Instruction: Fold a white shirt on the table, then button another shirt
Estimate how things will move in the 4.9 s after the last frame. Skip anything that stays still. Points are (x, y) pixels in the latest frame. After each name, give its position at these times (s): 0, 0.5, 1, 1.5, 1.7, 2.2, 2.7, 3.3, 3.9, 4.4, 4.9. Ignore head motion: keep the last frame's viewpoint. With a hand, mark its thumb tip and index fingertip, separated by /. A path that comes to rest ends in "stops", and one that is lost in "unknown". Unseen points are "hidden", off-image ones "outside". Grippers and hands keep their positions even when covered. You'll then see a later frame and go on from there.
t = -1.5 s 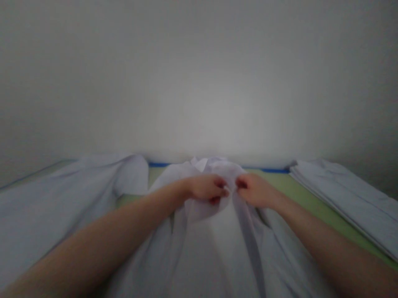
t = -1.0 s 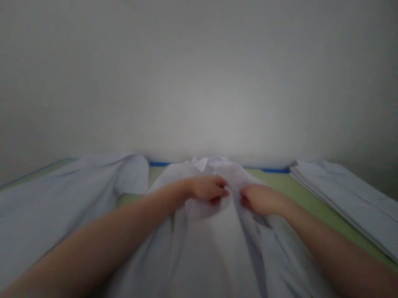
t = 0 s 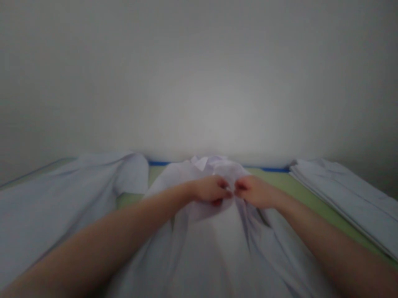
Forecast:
left hand: (233, 196)/(226, 201) (233, 195)/(228, 201) (232, 194)/(229, 199) (230, 196)/(228, 198) (232, 195)/(227, 198) (230, 194)/(225, 198) (227, 172)/(223, 180) (216, 171)/(215, 160) (207, 213)/(208, 214) (215, 219)/(215, 220) (222, 236)/(214, 211)
right hand: (239, 194)/(239, 197) (245, 198)/(239, 202) (237, 195)/(234, 196) (233, 196)/(234, 197) (231, 194)/(233, 195) (239, 193)/(235, 194) (231, 201)/(240, 200) (233, 209)/(236, 205) (250, 197)/(247, 198) stops

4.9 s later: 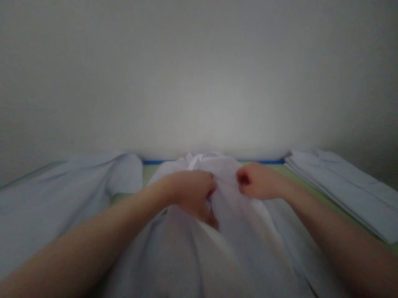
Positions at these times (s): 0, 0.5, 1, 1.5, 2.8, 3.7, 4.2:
left hand: (215, 229)/(208, 205) (207, 253)/(191, 230) (227, 219)/(238, 199) (221, 197)/(228, 190) (228, 179)/(222, 173) (231, 181)/(220, 173) (229, 190)/(223, 180)
right hand: (246, 188)/(243, 190) (245, 188)/(243, 191) (243, 189)/(241, 191) (241, 189)/(238, 190) (235, 178)/(233, 180) (232, 178)/(231, 178) (236, 187)/(233, 187)

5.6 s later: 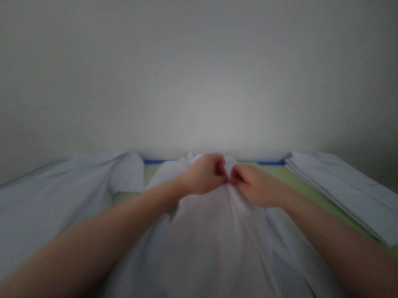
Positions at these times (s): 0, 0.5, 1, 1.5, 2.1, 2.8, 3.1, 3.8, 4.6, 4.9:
white long-sleeved button-up shirt: (218, 227) (218, 228) (217, 228) (218, 228) (217, 228) (218, 228) (219, 230) (228, 237) (236, 274) outside
left hand: (225, 179)/(219, 174) (224, 180)/(219, 176) (225, 176)/(218, 169) (224, 178)/(220, 171) (225, 173)/(219, 167) (225, 170)/(226, 167) (224, 174)/(226, 176) (243, 214)/(239, 206) (201, 293)/(225, 288) unknown
right hand: (236, 181)/(235, 183) (233, 181)/(234, 183) (232, 176)/(233, 179) (233, 178)/(233, 181) (232, 174)/(232, 178) (232, 192)/(234, 183) (249, 202)/(252, 198) (272, 211)/(265, 212) (281, 207)/(274, 209) (300, 272)/(281, 267)

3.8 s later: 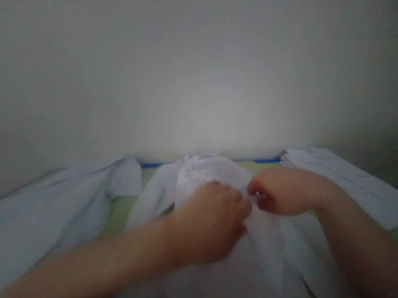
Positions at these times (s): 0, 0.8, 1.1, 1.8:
white long-sleeved button-up shirt: (221, 232) (227, 266) outside (208, 236)
left hand: (235, 209)/(231, 202) (190, 282)/(215, 278) outside (164, 171)/(159, 178)
right hand: (264, 206)/(258, 207) (272, 201)/(267, 204) (289, 262)/(272, 259) (227, 156)/(226, 161)

